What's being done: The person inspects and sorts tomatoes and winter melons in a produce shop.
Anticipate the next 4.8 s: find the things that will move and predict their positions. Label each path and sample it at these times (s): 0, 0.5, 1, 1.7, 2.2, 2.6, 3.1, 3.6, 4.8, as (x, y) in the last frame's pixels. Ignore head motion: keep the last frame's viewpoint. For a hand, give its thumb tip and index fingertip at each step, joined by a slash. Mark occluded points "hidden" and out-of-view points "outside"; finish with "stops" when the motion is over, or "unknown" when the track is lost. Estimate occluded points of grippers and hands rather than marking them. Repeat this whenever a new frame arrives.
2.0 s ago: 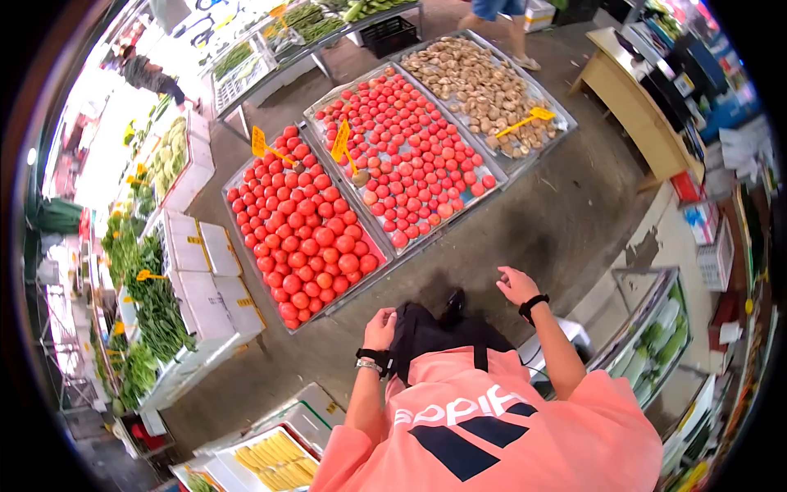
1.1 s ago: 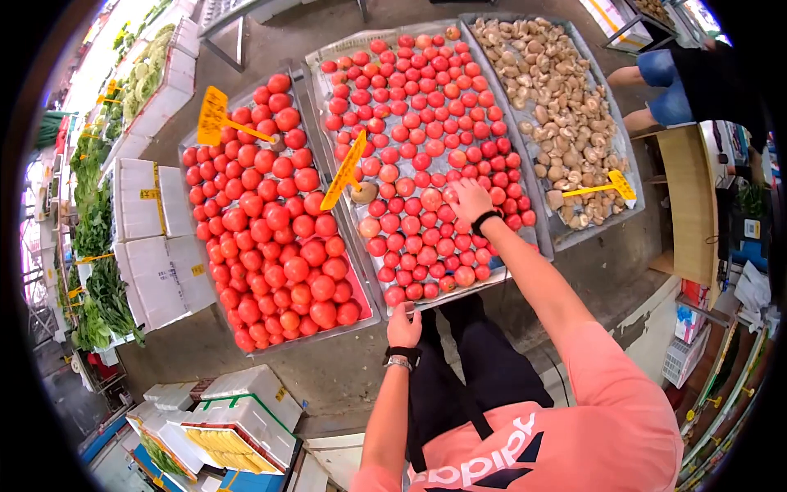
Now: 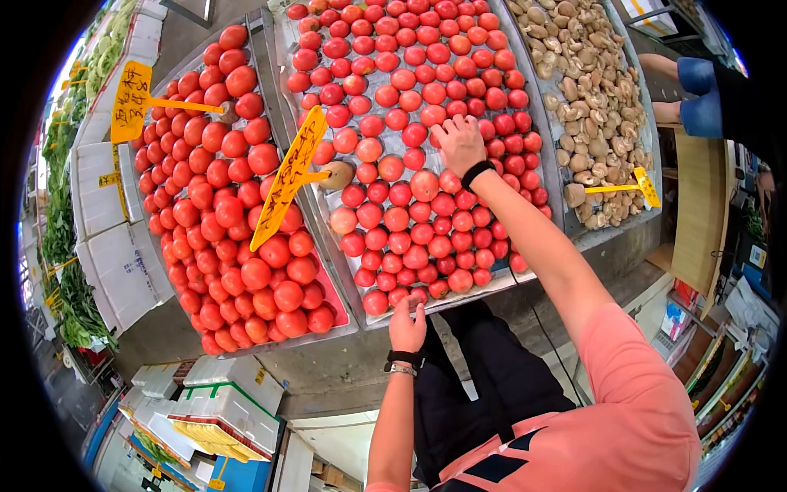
red tomato with green stem: (414, 159) (414, 159) (414, 159) (415, 160) (427, 158) (438, 154) (469, 217) (463, 227) (524, 301)
left hand: (421, 305)/(417, 299) (418, 304)/(414, 298) (417, 307)/(413, 301) (416, 307)/(412, 301) (417, 307)/(413, 302) (417, 308)/(414, 302) (419, 309)/(415, 303) (418, 312)/(414, 304) (418, 322)/(415, 314)
right hand: (443, 147)/(437, 128) (442, 140)/(437, 127) (434, 147)/(422, 135) (419, 162)/(410, 158) (433, 162)/(425, 156) (439, 173)/(445, 143) (470, 235)/(494, 212) (462, 245)/(485, 221) (545, 338)/(540, 271)

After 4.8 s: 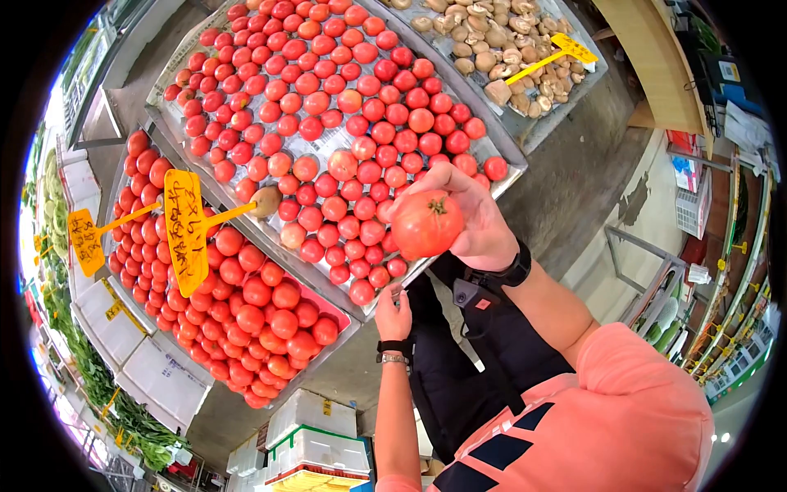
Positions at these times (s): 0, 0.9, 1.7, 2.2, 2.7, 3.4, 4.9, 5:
red tomato with green stem: (427, 223) (588, 202) (541, 167) hidden hidden hidden hidden hidden
pale orange-red tomato: (343, 164) (343, 164) (343, 164) (343, 164) (343, 164) (340, 165) (327, 151) (326, 146)
left hand: (403, 292)/(399, 286) (417, 309)/(412, 303) (510, 281)/(506, 276) (511, 280)/(505, 275) (447, 289)/(442, 282) (390, 293)/(386, 284) (394, 287)/(392, 279) (395, 287)/(393, 279)
right hand: (453, 253)/(416, 183) (598, 207)/(589, 202) (545, 161)/(540, 167) (520, 156)/(514, 156) (536, 185)/(534, 179) (344, 177)/(332, 153) (329, 162)/(321, 137) (313, 160)/(327, 140)

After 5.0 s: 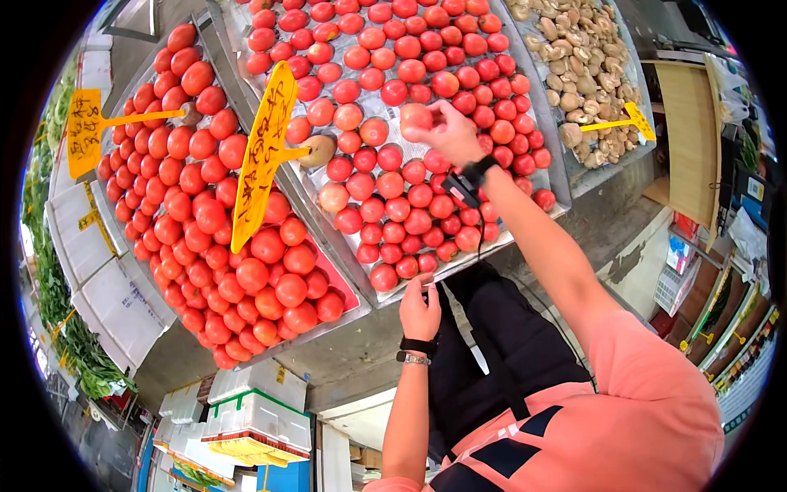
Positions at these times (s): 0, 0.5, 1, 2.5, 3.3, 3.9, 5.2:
pale orange-red tomato: (416, 119) (484, 147) (564, 181) hidden hidden hidden hidden
left hand: (432, 285)/(430, 276) (440, 291)/(437, 283) (445, 299)/(442, 291) (498, 289)/(489, 282) (438, 278)/(431, 271) (443, 278)/(437, 272) (425, 280)/(419, 274)
right hand: (407, 130)/(420, 114) (528, 133)/(454, 144) (596, 187)/(545, 173) (567, 203)/(561, 198) (412, 172)/(397, 165) (395, 163)/(381, 152) (418, 183)/(412, 162)

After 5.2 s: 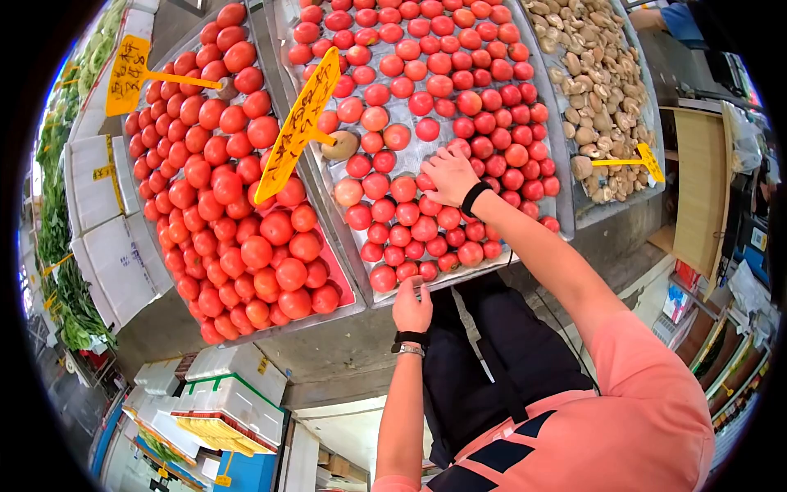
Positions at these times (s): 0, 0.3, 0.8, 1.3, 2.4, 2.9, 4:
small red tomato: (428, 180) (426, 158) stops
round red tomato: (403, 188) (403, 188) (403, 188) (402, 188) (407, 172) stops
left hand: (424, 286)/(419, 279) (425, 287)/(421, 280) (425, 290)/(420, 283) (423, 290)/(419, 284) (422, 286)/(418, 279) (404, 231)/(409, 205) (406, 215)/(407, 190)
right hand: (430, 191)/(428, 170) (427, 170)/(428, 146) (430, 169)/(425, 145) (402, 204)/(401, 173) (414, 186)/(407, 163) (436, 209)/(430, 193) (454, 225)/(451, 210)

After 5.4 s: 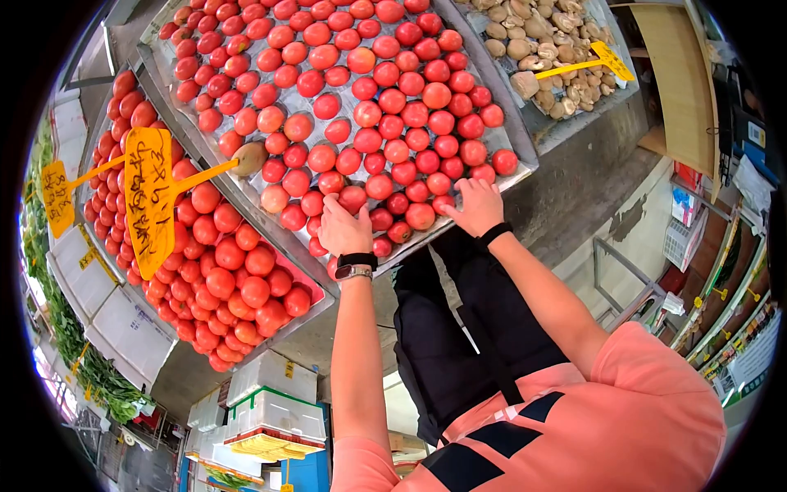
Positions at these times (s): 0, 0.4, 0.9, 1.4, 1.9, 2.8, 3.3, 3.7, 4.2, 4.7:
left hand: (363, 208)/(337, 198) (396, 238)/(379, 232) (432, 226)/(416, 208) (410, 292)/(394, 285) (410, 375)/(406, 372) (427, 425)/(429, 419) (435, 447)/(436, 442) (488, 443)/(490, 438) (526, 431)/(527, 427) (508, 419)/(505, 411)
right hand: (447, 209)/(459, 189) (443, 215)/(452, 197) (469, 200)/(458, 182) (494, 207)/(492, 189) (515, 217)/(516, 201) (333, 358)/(335, 351) (282, 402)/(279, 397) (386, 454)/(380, 453) (488, 458)/(492, 463) (485, 455)/(491, 458)

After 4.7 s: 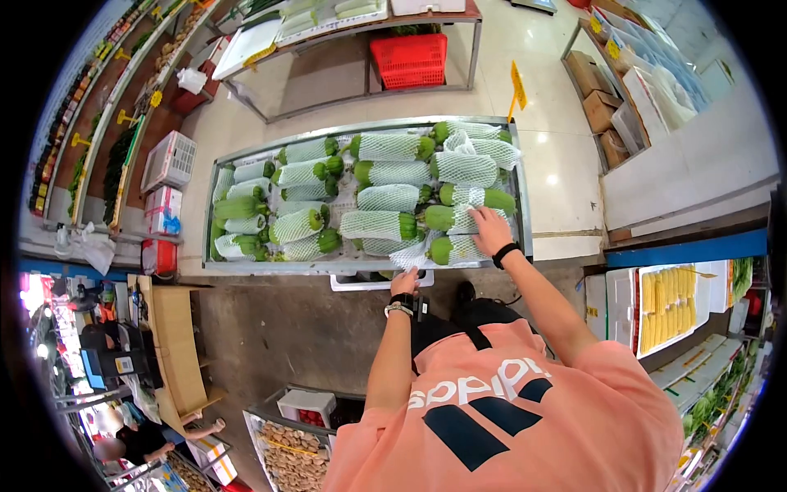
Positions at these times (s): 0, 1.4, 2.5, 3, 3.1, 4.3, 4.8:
green winter melon in foam net: (460, 218) (463, 216) (464, 219) (489, 234) (490, 233) (509, 224) (526, 189)
loose white foam net: (412, 257) (437, 288) (462, 270) (453, 295) (448, 295) (445, 300) (425, 296)
left hand: (414, 266)/(413, 272) (438, 270)/(437, 274) (473, 253)/(470, 240) (467, 277)/(457, 251) (460, 275)/(455, 253) (444, 281)/(446, 282) (417, 269)/(420, 273)
right hand: (475, 236)/(473, 212) (495, 213)/(498, 210) (494, 212)/(490, 202) (514, 206)/(501, 191) (519, 205)/(505, 188) (564, 183)/(526, 175) (582, 162)/(553, 153)

